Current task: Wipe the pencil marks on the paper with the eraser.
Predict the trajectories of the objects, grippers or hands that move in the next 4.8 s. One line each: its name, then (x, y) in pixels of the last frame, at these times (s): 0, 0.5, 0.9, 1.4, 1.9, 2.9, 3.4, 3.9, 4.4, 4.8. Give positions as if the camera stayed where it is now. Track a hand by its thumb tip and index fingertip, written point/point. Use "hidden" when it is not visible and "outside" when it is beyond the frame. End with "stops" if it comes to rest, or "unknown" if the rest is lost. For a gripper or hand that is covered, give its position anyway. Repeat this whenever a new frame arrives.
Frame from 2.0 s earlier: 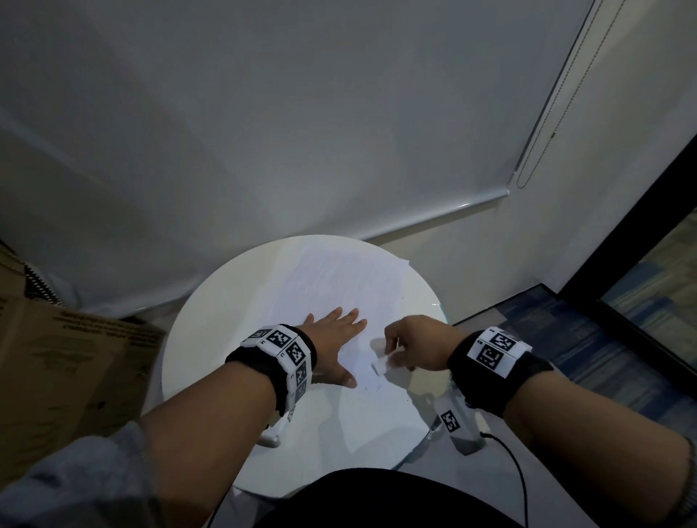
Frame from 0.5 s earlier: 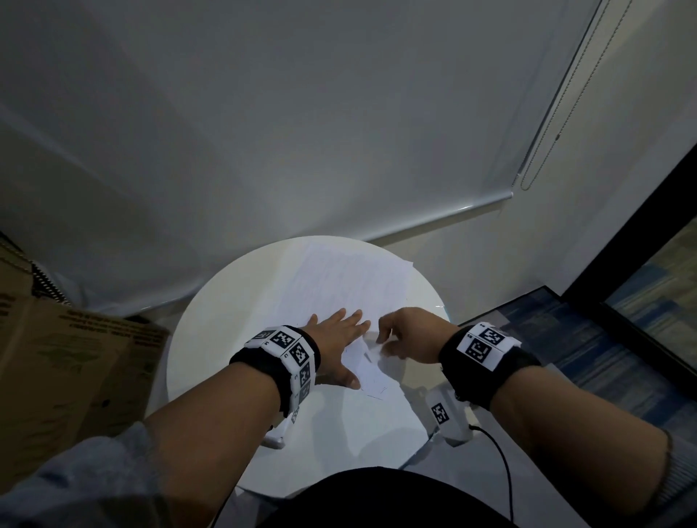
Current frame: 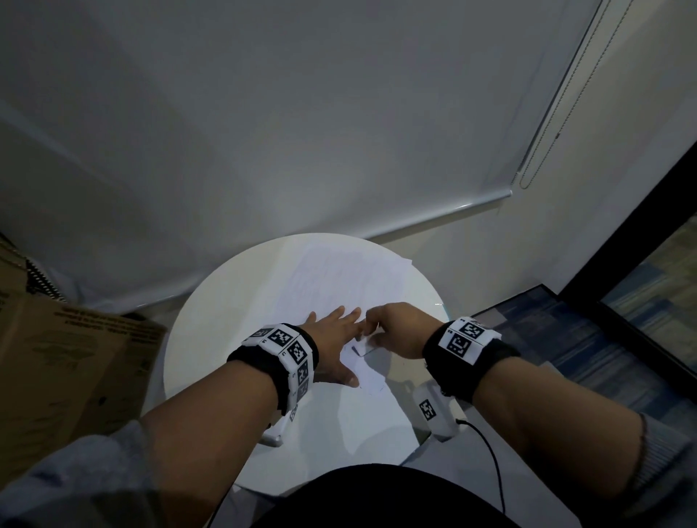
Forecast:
white eraser: (363, 345) (372, 370) (372, 345) (364, 354) (381, 357) (402, 355) (395, 338) (397, 346) (394, 373) (401, 331)
left hand: (357, 381)/(367, 321) (358, 382)/(367, 316) (337, 365)/(355, 314) (337, 366)/(355, 315) (337, 366)/(356, 315) (339, 368)/(352, 318) (372, 385)/(381, 317) stops
right hand: (371, 339)/(365, 336) (376, 368)/(374, 365) (379, 339)/(375, 335) (373, 351)/(367, 348) (387, 350)/(381, 348) (408, 349)/(403, 346) (403, 338)/(399, 326) (403, 348)/(404, 344) (400, 369)/(395, 361) (404, 330)/(407, 323)

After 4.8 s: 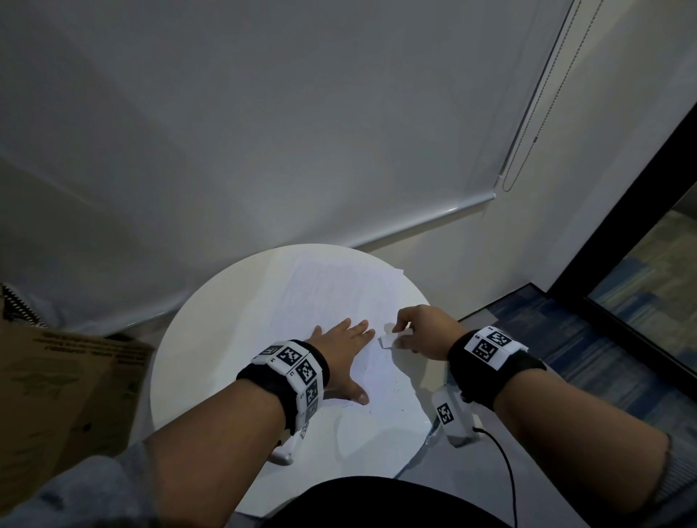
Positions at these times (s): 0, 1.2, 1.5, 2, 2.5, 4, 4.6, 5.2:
white eraser: (391, 340) (393, 366) (386, 357) (383, 355) (387, 356) (383, 333) (375, 347) (386, 356)
left hand: (365, 399)/(371, 328) (364, 401)/(372, 328) (364, 400)/(372, 329) (364, 400)/(372, 328) (363, 401)/(371, 328) (354, 391)/(354, 322) stops
right hand: (395, 339)/(397, 331) (397, 368)/(397, 361) (393, 355)/(392, 349) (389, 349)/(385, 340) (394, 352)/(389, 346) (384, 332)/(382, 322) (380, 343)/(374, 332) (389, 352)/(382, 341)

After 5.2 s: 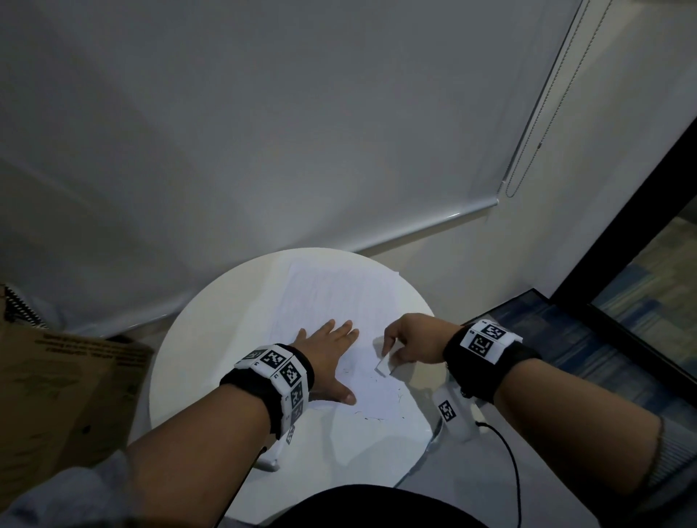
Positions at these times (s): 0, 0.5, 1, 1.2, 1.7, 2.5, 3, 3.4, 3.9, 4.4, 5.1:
white eraser: (387, 363) (389, 363) (399, 334) (392, 347) (391, 338) (377, 345) (381, 371) (383, 347) (369, 365) (375, 343) (399, 355)
right hand: (390, 358)/(383, 347) (393, 359)/(385, 349) (403, 327)/(403, 321) (396, 346)/(391, 339) (396, 333)/(391, 328) (378, 337)/(371, 334) (383, 362)/(371, 361) (387, 341)/(377, 338) (375, 359)/(363, 356) (376, 340)/(370, 334) (401, 346)/(393, 344)

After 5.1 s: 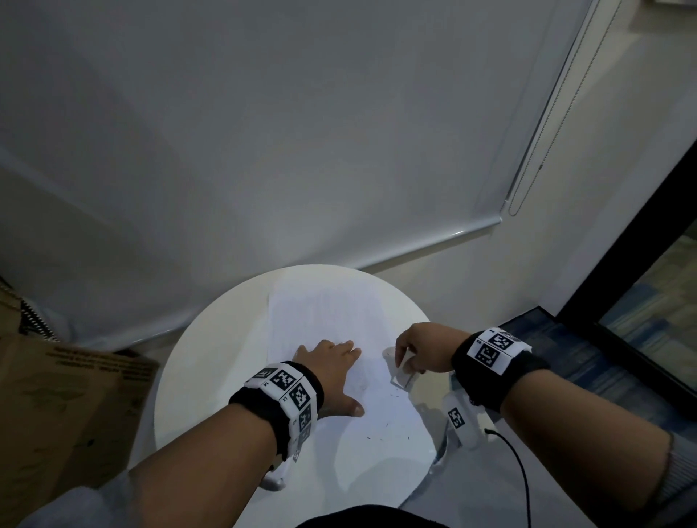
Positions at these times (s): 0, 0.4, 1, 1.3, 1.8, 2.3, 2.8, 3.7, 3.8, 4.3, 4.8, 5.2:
white eraser: (402, 373) (382, 372) (378, 365) (377, 357) (378, 354) (372, 351) (376, 378) (379, 376) (381, 363) (382, 367) (371, 365) (378, 345)
left hand: (363, 409)/(359, 344) (359, 409)/(357, 345) (358, 410)/(359, 346) (357, 410)/(358, 344) (356, 411)/(359, 343) (357, 410)/(357, 340) (358, 410)/(358, 340) (357, 410)/(357, 339) (356, 411)/(356, 340) (359, 410)/(357, 339) (361, 409)/(356, 340) (343, 409)/(349, 339)
right hand: (404, 365)/(396, 362) (384, 364)/(377, 361) (381, 357)/(374, 354) (380, 350)/(374, 346) (380, 348)/(373, 344) (374, 343)/(369, 339) (375, 370)/(367, 365) (381, 367)/(372, 364) (382, 356)/(375, 352) (386, 359)/(377, 355) (373, 358)/(371, 352) (379, 339)/(377, 334)

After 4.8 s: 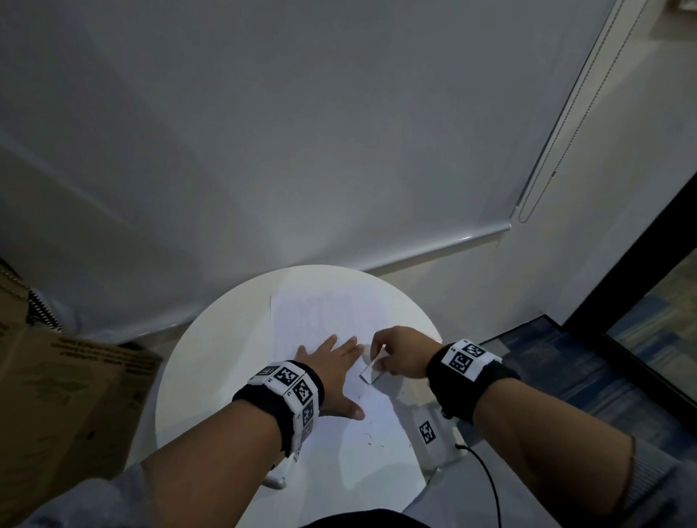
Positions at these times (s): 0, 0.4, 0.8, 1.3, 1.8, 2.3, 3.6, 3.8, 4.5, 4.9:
white eraser: (374, 369) (381, 349) (372, 371) (372, 377) (380, 361) (370, 380) (378, 369) (379, 359) (376, 354) (369, 376)
left hand: (362, 414)/(360, 343) (345, 412)/(352, 342) stops
right hand: (377, 362)/(374, 356) (383, 343)/(381, 338) (375, 361)/(368, 359) (372, 369)/(365, 362) (381, 354)/(376, 347) (372, 370)/(365, 364) (382, 362)/(374, 356) (381, 353)/(376, 348) (378, 349)/(373, 343) (371, 368)/(363, 361)

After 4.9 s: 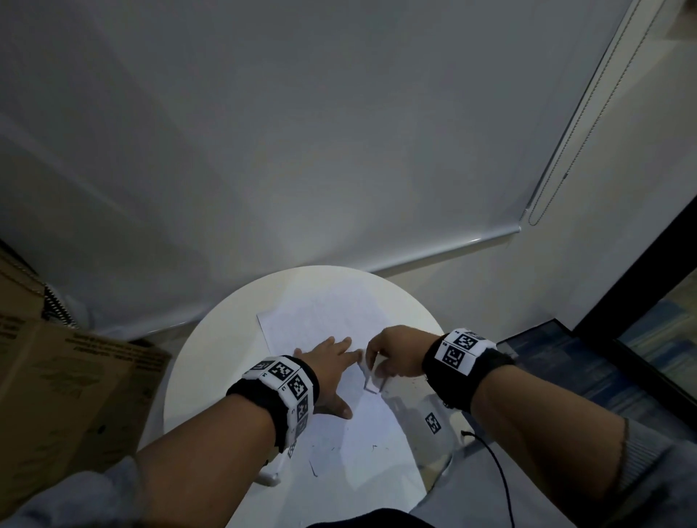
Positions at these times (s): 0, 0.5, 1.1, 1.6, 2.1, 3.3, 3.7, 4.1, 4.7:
white eraser: (375, 378) (385, 358) (393, 368) (386, 365) (372, 377) (386, 375) (383, 348) (383, 369) (368, 344)
left hand: (349, 414)/(358, 348) (348, 414)/(358, 347) (349, 415)/(358, 347) (349, 414)/(358, 348) (350, 414)/(359, 347) (352, 408)/(356, 339) (359, 412)/(350, 342) (360, 409)/(343, 339) (361, 410)/(342, 336)
right hand: (377, 370)/(369, 362) (384, 356)/(379, 349) (392, 362)/(384, 355) (387, 358)/(379, 351) (372, 370)/(367, 362) (386, 368)/(378, 361) (385, 343)/(376, 338) (387, 363)/(376, 359) (369, 340)/(360, 337)

